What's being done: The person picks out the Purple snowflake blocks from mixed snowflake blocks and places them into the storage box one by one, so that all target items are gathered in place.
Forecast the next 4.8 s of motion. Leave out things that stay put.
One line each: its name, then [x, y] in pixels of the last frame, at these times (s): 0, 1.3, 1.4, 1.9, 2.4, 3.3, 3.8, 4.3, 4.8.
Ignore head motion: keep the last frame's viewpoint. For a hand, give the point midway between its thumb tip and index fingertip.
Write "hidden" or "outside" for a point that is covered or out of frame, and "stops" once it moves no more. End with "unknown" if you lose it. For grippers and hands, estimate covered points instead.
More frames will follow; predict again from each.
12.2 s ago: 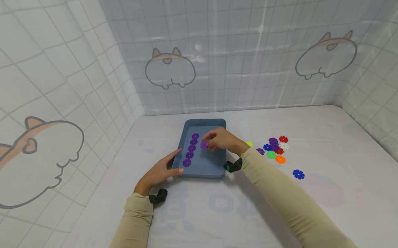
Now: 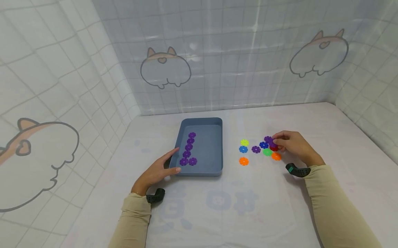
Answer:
purple snowflake block: [272, 143] [252, 138] [251, 139] [242, 138] [236, 139] [226, 142] [221, 143] [218, 142] [215, 141]
right hand: [269, 140] [248, 139] [246, 139] [237, 139] [231, 139] [221, 143] [216, 144] [213, 143] [210, 141]

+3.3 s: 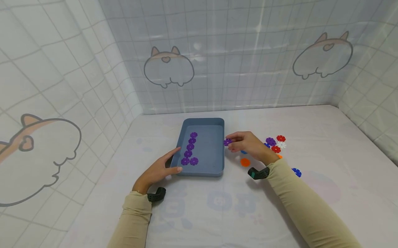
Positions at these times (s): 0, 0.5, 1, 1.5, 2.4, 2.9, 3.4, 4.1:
purple snowflake block: [228, 142] [223, 143] [220, 142] [217, 140] [206, 142] [200, 144] [200, 146] [199, 149]
right hand: [222, 143] [218, 144] [215, 142] [211, 140] [200, 141] [195, 143] [195, 145] [194, 150]

